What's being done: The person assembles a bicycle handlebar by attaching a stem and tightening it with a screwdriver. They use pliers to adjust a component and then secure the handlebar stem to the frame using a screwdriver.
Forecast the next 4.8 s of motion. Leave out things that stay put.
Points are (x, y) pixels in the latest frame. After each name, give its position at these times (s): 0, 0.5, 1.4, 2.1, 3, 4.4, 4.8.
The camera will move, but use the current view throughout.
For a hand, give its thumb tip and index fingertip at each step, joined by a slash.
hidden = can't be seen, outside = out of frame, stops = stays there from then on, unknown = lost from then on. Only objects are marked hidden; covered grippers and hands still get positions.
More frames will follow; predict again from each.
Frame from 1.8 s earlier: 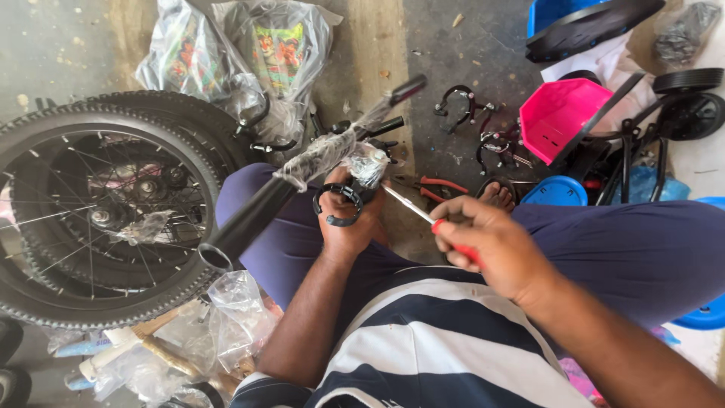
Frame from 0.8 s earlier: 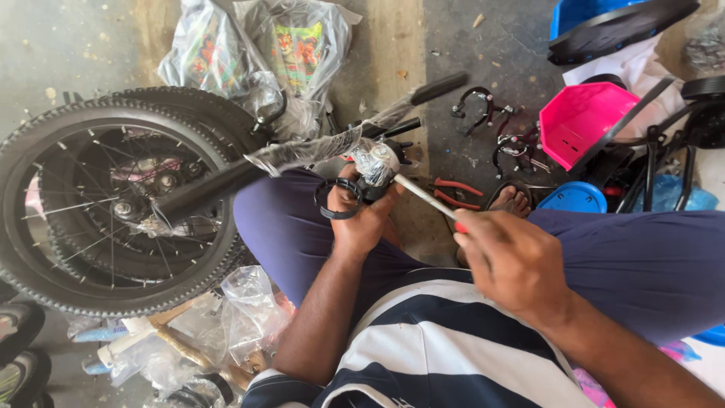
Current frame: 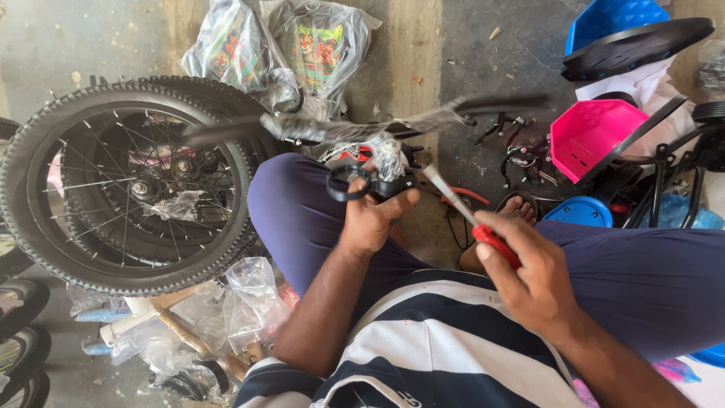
black handlebar with stem and ring clamp: (365, 131) (366, 140) (367, 140) (378, 128) (416, 135) (442, 130) (403, 73)
red-handled screwdriver: (469, 218) (456, 225) (455, 215) (468, 199) (447, 246) stops
left hand: (415, 197)/(402, 167) (414, 190)/(402, 171) (412, 187)/(401, 165) (368, 161)/(401, 176) (413, 167)/(433, 176) (452, 201)/(453, 178) (446, 155)/(433, 128)
right hand: (481, 246)/(482, 215) (473, 250)/(470, 224) (475, 234)/(471, 213) (475, 211)/(475, 195) (447, 201)/(447, 177) (443, 183)/(457, 116) (451, 194)/(455, 191)

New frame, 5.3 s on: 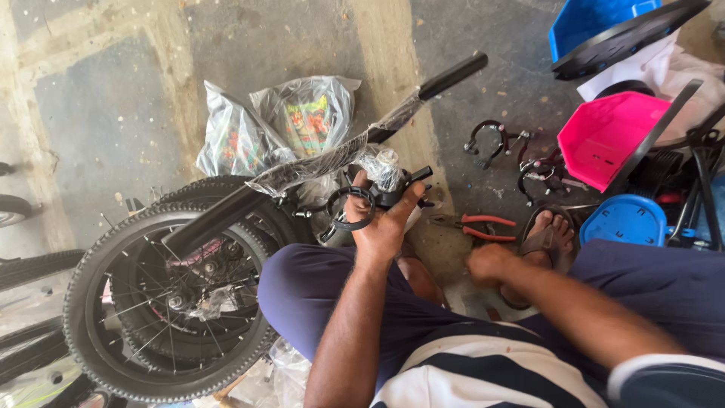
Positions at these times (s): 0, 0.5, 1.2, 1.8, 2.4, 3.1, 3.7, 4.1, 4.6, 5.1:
black handlebar with stem and ring clamp: (365, 141) (354, 146) (357, 151) (358, 151) (365, 139) (445, 196) (454, 153) (419, 152) (358, 139) (348, 136)
red-handled screwdriver: (464, 254) (461, 222) (452, 219) (453, 222) (466, 227) (457, 287) (457, 287) (457, 287) (461, 267) (463, 205)
left hand: (418, 187)/(399, 177) (417, 180)/(393, 176) (417, 185)/(395, 172) (419, 187)/(396, 177) (408, 183)/(398, 173) (464, 230)/(443, 195) (469, 234)/(450, 199) (446, 207)/(427, 189) (417, 189)/(403, 174) (409, 179)/(391, 168)
right hand: (473, 272)/(476, 269) (477, 246)/(471, 213) (475, 249)/(472, 222) (475, 247)/(471, 221) (477, 236)/(478, 232) (411, 196)/(421, 162) (421, 170)/(448, 173) (437, 174)/(462, 145) (472, 271)/(471, 257) (475, 224)/(481, 205)

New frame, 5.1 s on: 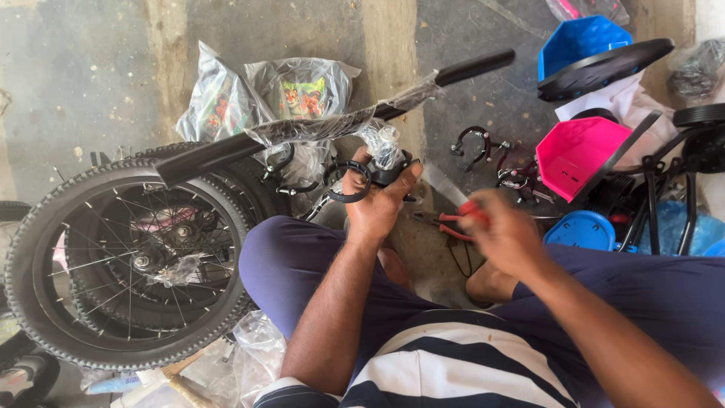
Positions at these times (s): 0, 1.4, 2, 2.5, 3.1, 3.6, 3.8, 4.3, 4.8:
black handlebar with stem and ring clamp: (362, 119) (380, 130) (433, 130) (502, 175) (549, 162) (527, 156) (515, 164) (481, 160) (467, 155)
red-handled screwdriver: (462, 202) (465, 227) (452, 238) (467, 310) stops
left hand: (417, 170)/(400, 156) (426, 175)/(406, 167) (410, 158)/(433, 175) (484, 189)/(477, 203) (468, 194)/(469, 164) (468, 179)/(464, 133) (476, 179)/(456, 126) (415, 145)/(419, 127) (416, 147)/(408, 125)
right hand: (466, 223)/(474, 206) (474, 239)/(475, 220) (455, 220)/(460, 204) (494, 201)/(516, 151) (563, 165)/(533, 150) (517, 188)/(495, 150) (503, 184)/(478, 154) (481, 196)/(468, 200) (468, 204)/(464, 196)

